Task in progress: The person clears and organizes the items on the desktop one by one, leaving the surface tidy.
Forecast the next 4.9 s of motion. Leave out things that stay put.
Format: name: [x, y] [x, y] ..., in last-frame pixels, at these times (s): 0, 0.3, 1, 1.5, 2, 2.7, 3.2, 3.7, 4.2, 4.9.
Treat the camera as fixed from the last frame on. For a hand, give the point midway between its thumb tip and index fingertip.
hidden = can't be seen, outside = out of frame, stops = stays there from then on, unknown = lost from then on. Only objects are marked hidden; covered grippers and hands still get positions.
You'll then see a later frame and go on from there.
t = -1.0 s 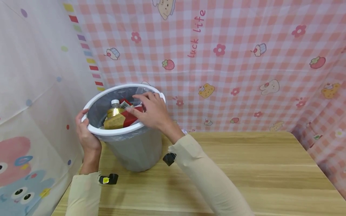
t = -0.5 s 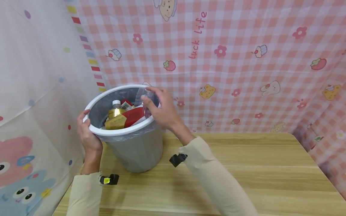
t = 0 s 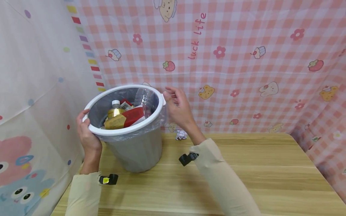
crumpled white paper ball: [181, 135] [181, 135] [181, 135] [181, 135] [181, 134] [182, 140] [182, 140] [185, 139] stops
right hand: [164, 91] [171, 93] [185, 108] [182, 125] [178, 133] [181, 138] [181, 139] [184, 137] [186, 137] [186, 136]

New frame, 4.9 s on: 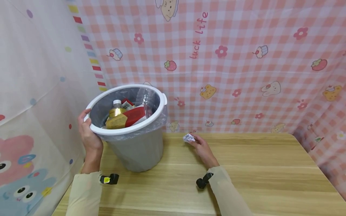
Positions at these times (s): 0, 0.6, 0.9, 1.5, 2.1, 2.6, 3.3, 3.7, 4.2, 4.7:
crumpled white paper ball: [189, 138] [189, 135] [191, 133] [192, 128] [192, 120] [189, 114] [182, 103] [177, 98] [166, 92] [150, 89]
right hand: [188, 136] [189, 133] [190, 131] [191, 126] [191, 118] [188, 112] [183, 102] [178, 97] [168, 92] [151, 89]

